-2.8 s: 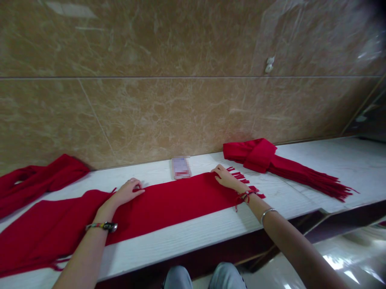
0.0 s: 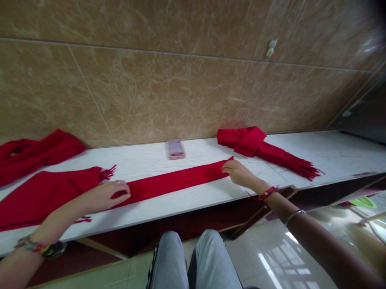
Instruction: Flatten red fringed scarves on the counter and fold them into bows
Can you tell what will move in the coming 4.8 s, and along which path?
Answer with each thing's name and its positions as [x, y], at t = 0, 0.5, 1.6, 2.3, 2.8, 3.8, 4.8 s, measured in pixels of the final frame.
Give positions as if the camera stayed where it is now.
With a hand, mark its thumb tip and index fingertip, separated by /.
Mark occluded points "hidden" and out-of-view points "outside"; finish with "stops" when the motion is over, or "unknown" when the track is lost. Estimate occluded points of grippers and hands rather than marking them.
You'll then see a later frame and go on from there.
red fringed scarf: [142, 189] [136, 190] [137, 188] [137, 186] stops
left hand: [130, 195]/[129, 198] [181, 182]/[183, 171] [180, 180]/[182, 169] [180, 179]/[182, 169] unknown
right hand: [227, 169]/[219, 173] [201, 173]/[197, 166] [237, 163]/[233, 160] [234, 160]/[230, 161] [246, 159]/[241, 158] [216, 165]/[212, 157] [208, 178]/[204, 177]

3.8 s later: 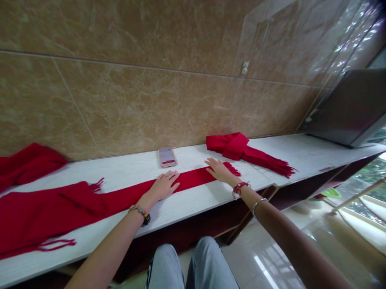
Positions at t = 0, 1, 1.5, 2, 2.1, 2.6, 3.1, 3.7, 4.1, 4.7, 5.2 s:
red fringed scarf: [127, 197] [130, 196] [130, 196] [129, 196] [129, 196] [129, 197] [142, 194] [147, 183] [133, 185] [128, 186] [147, 184]
left hand: [179, 184]/[180, 174] [179, 186]/[182, 187] [180, 187]/[181, 188] [179, 188]/[178, 176] [179, 188]/[178, 175] [178, 191]/[177, 176] [138, 202]/[145, 189] [142, 189]/[147, 187] [154, 187]/[160, 185] [150, 189]/[158, 182] [144, 190]/[148, 179]
right hand: [207, 170]/[203, 163] [200, 184]/[197, 183] [202, 183]/[198, 185] [189, 179]/[187, 170] [200, 177]/[197, 170] [184, 172]/[182, 164] [181, 176]/[180, 169] [184, 169]/[183, 164] [176, 180]/[171, 176] [175, 181]/[169, 175] [183, 175]/[179, 168]

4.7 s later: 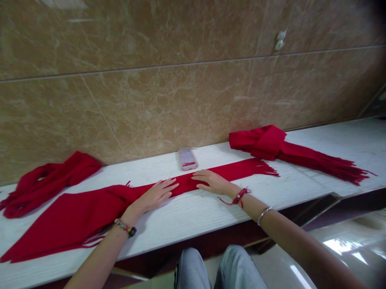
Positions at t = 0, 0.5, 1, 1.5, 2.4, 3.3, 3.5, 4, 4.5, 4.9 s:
red fringed scarf: [151, 191] [169, 188] [169, 187] [163, 189] [166, 189] [147, 198] [145, 199] [133, 203] stops
left hand: [172, 194]/[180, 186] [166, 194]/[169, 182] [167, 197]/[169, 183] [161, 194]/[163, 180] [162, 193]/[164, 181] [90, 204]/[92, 197] [66, 213]/[54, 209] [29, 220]/[26, 206] [77, 216]/[91, 208] [81, 229]/[96, 216]
right hand: [197, 186]/[191, 179] [205, 179]/[201, 171] [202, 183]/[197, 173] [171, 190]/[171, 178] [204, 176]/[202, 170] [171, 193]/[166, 184] [171, 193]/[166, 184] [172, 193]/[167, 185] [172, 193]/[167, 185] [170, 199]/[162, 194]

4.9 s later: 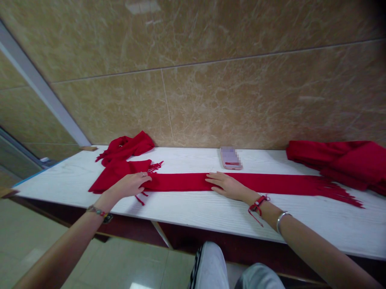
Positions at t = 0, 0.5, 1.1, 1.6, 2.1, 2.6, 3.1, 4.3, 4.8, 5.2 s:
red fringed scarf: [178, 182] [178, 183] [184, 182] [187, 181] [182, 181] [187, 180] [173, 182] [188, 181] [190, 180] [197, 181]
left hand: [143, 186]/[152, 181] [153, 187]/[165, 185] [182, 183]/[184, 174] [182, 182]/[185, 172] [205, 176]/[205, 169] [223, 183]/[223, 173] [196, 186]/[194, 175] [187, 181]/[188, 173] [203, 178]/[205, 171] [218, 172]/[217, 174]
right hand: [212, 188]/[205, 181] [213, 191]/[205, 187] [188, 182]/[188, 171] [248, 184]/[242, 174] [252, 179]/[249, 169] [298, 185]/[287, 180] [214, 185]/[210, 174] [251, 184]/[245, 175] [251, 187]/[245, 177] [239, 190]/[235, 190]

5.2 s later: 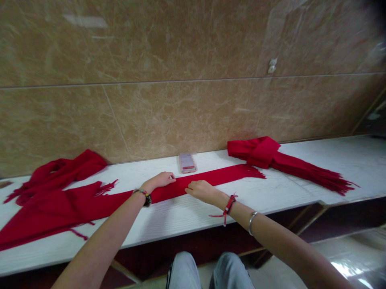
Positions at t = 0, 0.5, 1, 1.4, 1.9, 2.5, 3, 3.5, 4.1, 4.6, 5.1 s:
red fringed scarf: [154, 194] [160, 191] [163, 188] [175, 173] [174, 183] [174, 185] [169, 188] [172, 188] [173, 186] [166, 189] [158, 193]
left hand: [175, 181]/[175, 182] [181, 179]/[180, 181] [181, 174]/[184, 172] [197, 154]/[197, 151] [231, 157]/[233, 156] [212, 184]/[213, 173] [202, 177]/[207, 173] [200, 181]/[208, 174] [219, 175]/[217, 168] [204, 182]/[201, 173] [154, 195]/[160, 185]
right hand: [192, 192]/[189, 193] [192, 192]/[193, 194] [191, 189]/[187, 188] [202, 170]/[194, 163] [242, 169]/[235, 167] [240, 171]/[237, 171] [241, 171]/[236, 169] [241, 174]/[231, 169] [224, 169]/[221, 163] [225, 174]/[222, 166] [193, 182]/[189, 173]

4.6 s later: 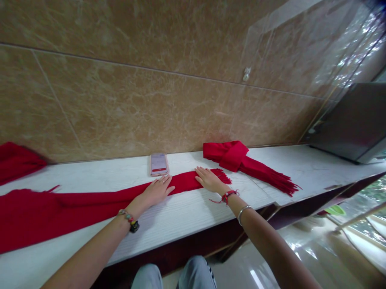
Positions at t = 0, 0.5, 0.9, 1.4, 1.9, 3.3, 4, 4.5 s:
red fringed scarf: [127, 197] [113, 205] [106, 208] [96, 213] [96, 213] [85, 217] stops
left hand: [173, 188]/[172, 178] [108, 208]/[119, 193] [86, 211]/[98, 204] [55, 221]/[70, 217] [36, 227]/[58, 222] [122, 204]/[127, 191] [120, 205]/[126, 192] [119, 205]/[126, 192]
right hand: [197, 178]/[195, 170] [161, 189]/[157, 178] [150, 206]/[145, 193] [151, 205]/[145, 202] [151, 205]/[145, 202] [136, 206]/[133, 194] [141, 202]/[139, 190] [209, 181]/[204, 180]

